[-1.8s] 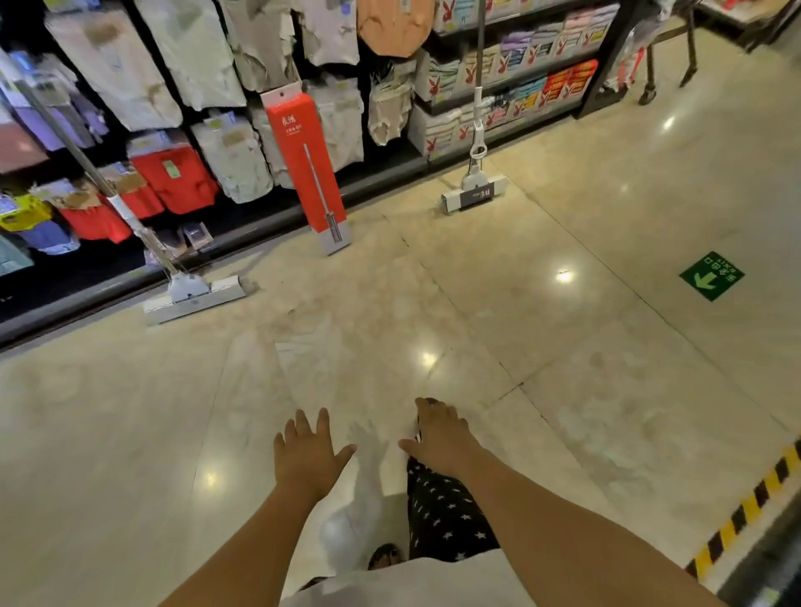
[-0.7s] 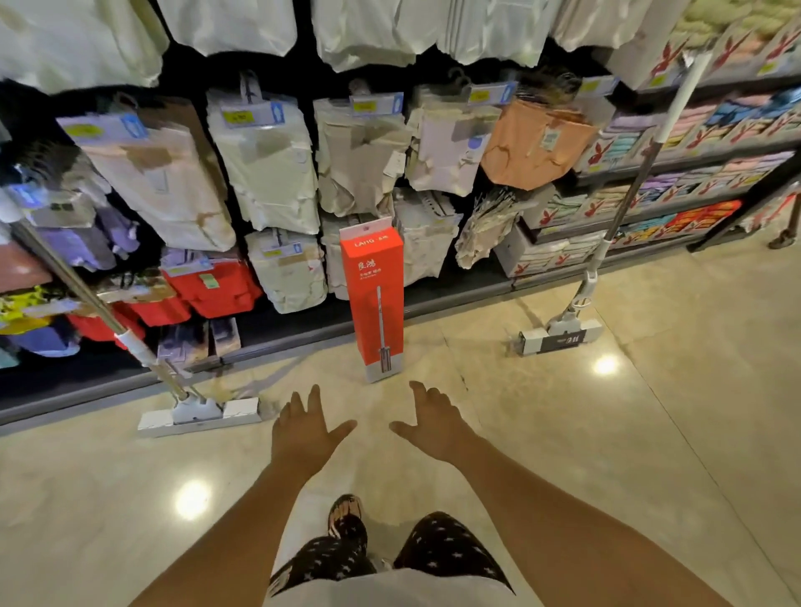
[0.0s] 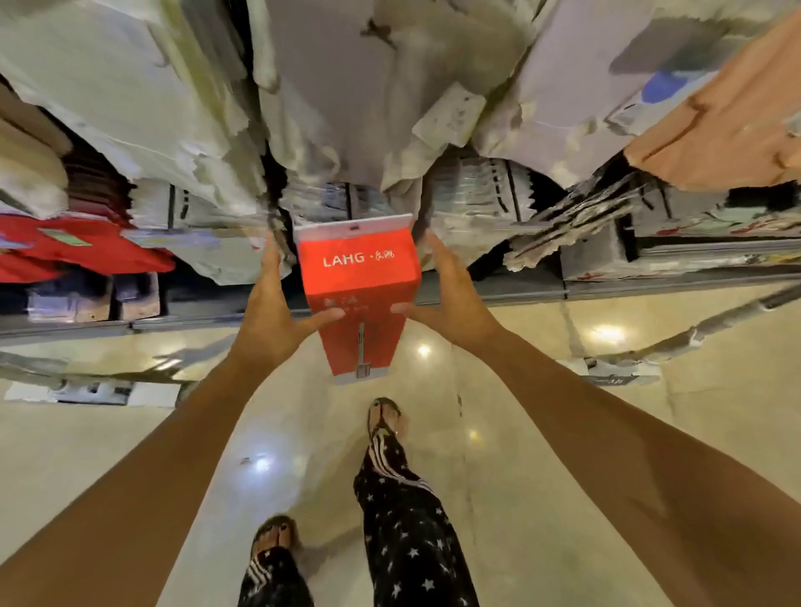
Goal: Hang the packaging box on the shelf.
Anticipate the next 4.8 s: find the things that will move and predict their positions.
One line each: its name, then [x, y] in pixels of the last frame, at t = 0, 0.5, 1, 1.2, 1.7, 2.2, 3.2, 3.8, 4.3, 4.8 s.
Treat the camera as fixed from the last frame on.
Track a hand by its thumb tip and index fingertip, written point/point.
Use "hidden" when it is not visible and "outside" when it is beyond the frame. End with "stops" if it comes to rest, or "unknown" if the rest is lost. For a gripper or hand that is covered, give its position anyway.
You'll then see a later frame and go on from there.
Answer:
tall red mop packaging box: [359, 307] [357, 306] [346, 347] [330, 423] outside outside hidden hidden hidden hidden
left hand: [344, 308]/[272, 234] [359, 295]/[282, 214] [311, 372]/[200, 191] outside unknown
right hand: [389, 309]/[428, 235] [380, 294]/[419, 206] [366, 360]/[472, 204] outside/[525, 344] unknown

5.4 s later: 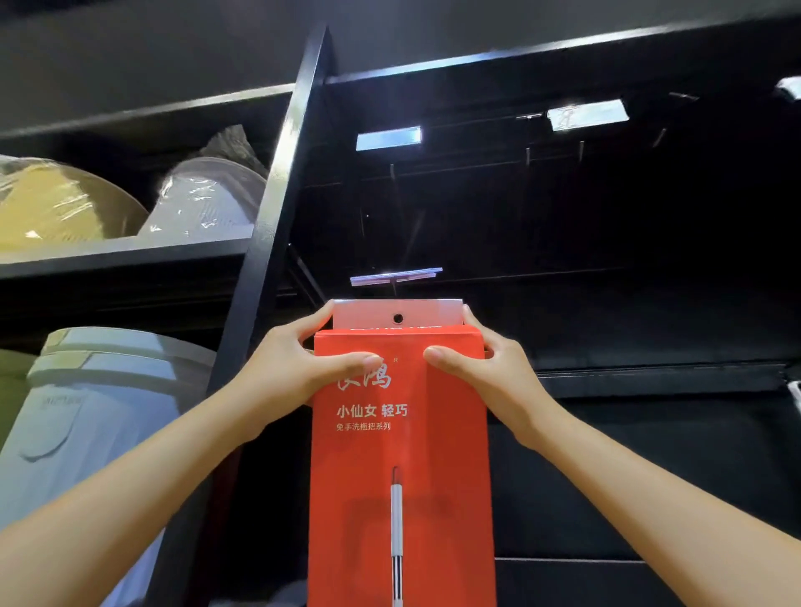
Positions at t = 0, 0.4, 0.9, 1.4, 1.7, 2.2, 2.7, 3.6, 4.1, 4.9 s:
tall red mop packaging box: [400, 488] [409, 479] [399, 466] [403, 445] [407, 457] [394, 492] [396, 580] [409, 605] [422, 602] outside
left hand: [383, 361]/[358, 288] [389, 353]/[356, 291] [384, 339]/[366, 307] [389, 341]/[385, 320] [397, 357]/[372, 320] [391, 387]/[335, 335] [369, 453]/[332, 398] [383, 489]/[366, 459] [390, 495]/[356, 457] [381, 496]/[359, 457]
right hand: [426, 356]/[457, 298] [421, 343]/[451, 294] [422, 329]/[426, 306] [422, 333]/[424, 313] [427, 347]/[427, 335] [431, 381]/[465, 334] [446, 470]/[459, 425] [458, 497]/[467, 462] [461, 494]/[493, 455] [454, 511]/[477, 471]

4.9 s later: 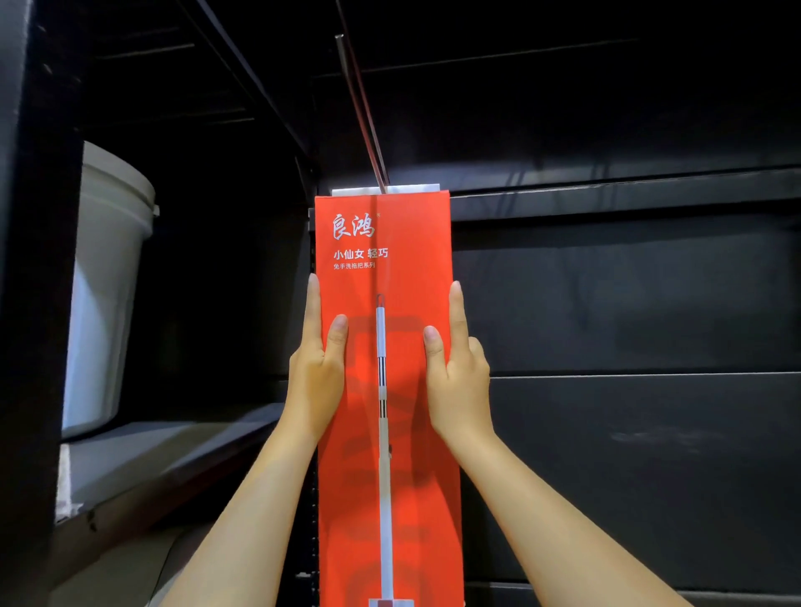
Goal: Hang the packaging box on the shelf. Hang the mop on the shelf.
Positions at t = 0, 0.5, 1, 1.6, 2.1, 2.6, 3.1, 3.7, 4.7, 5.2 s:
tall red mop packaging box: [386, 419] [366, 461] [366, 461] [366, 461] hidden hidden hidden hidden hidden hidden
left hand: [343, 315]/[314, 274] [395, 480]/[346, 404] unknown
right hand: [431, 328]/[461, 284] [445, 483]/[486, 400] unknown

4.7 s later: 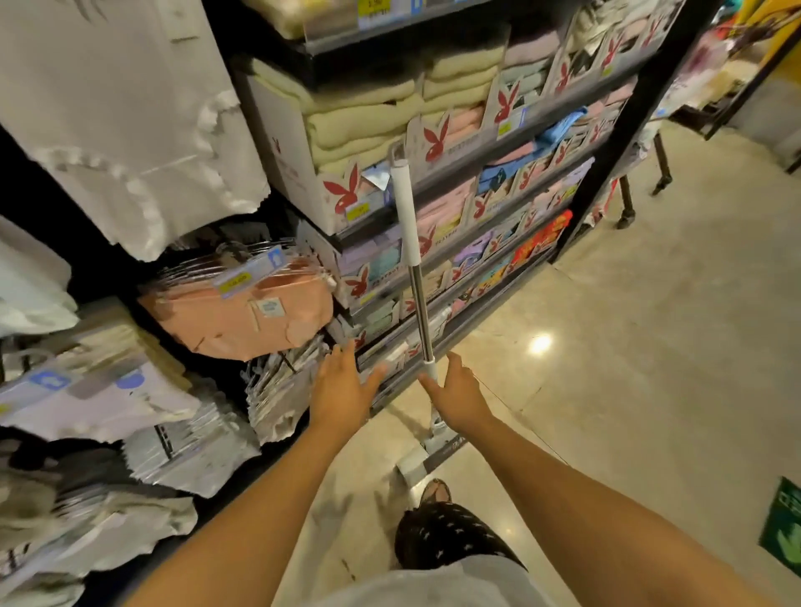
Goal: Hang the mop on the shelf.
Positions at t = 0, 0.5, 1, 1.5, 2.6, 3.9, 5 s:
white sponge mop with steel pole and dark label: [425, 338] [425, 338] [420, 337] [432, 342] [471, 503] hidden hidden
left hand: [382, 366]/[347, 340] [415, 207]/[386, 204] [417, 202]/[396, 201] [442, 215]/[429, 211] [612, 526]/[627, 494] unknown
right hand: [419, 375]/[447, 357] [415, 242]/[428, 224] [416, 246]/[420, 240] [434, 260]/[434, 254] [527, 495]/[553, 489] unknown

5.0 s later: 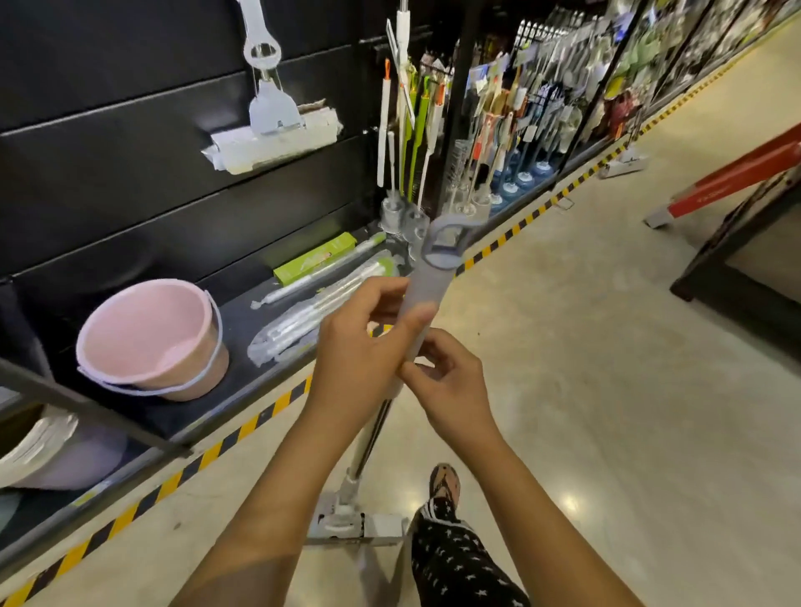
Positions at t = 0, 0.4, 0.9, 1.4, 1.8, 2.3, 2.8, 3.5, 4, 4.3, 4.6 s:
white sponge mop with steel pole and dark label: [376, 426] [390, 299] [383, 127] [316, 24] outside outside outside outside outside outside outside
left hand: [435, 307]/[423, 288] [419, 111]/[414, 94] outside outside outside outside outside outside outside outside outside
right hand: [396, 365]/[393, 344] [403, 182]/[402, 159] outside outside outside outside outside outside outside outside outside

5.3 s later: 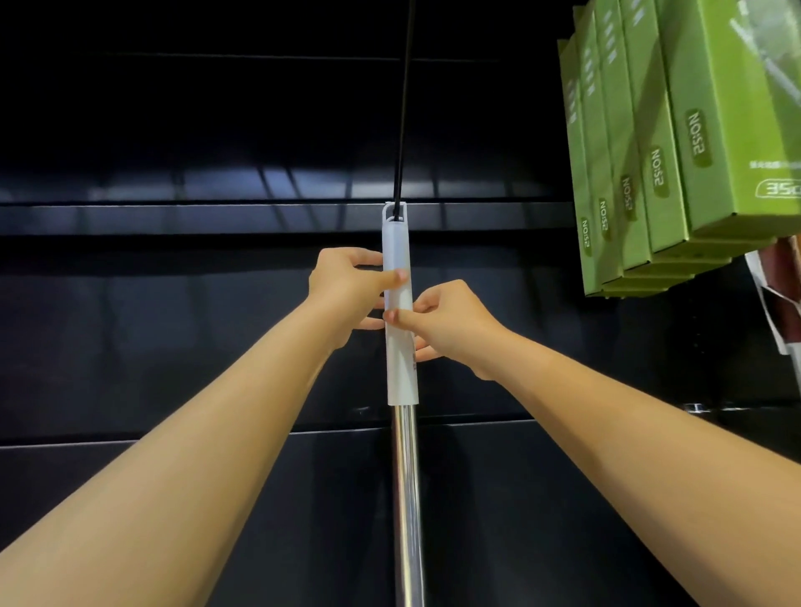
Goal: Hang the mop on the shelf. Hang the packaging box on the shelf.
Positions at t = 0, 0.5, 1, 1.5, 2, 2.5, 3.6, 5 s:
white sponge mop with steel pole and dark label: [409, 551] [410, 554] outside outside outside outside hidden hidden
left hand: [409, 274]/[387, 260] [405, 277]/[390, 268] [386, 326]/[364, 302] outside/[353, 542] unknown
right hand: [385, 314]/[402, 325] [385, 318]/[406, 328] [391, 365]/[423, 348] outside/[466, 573] unknown

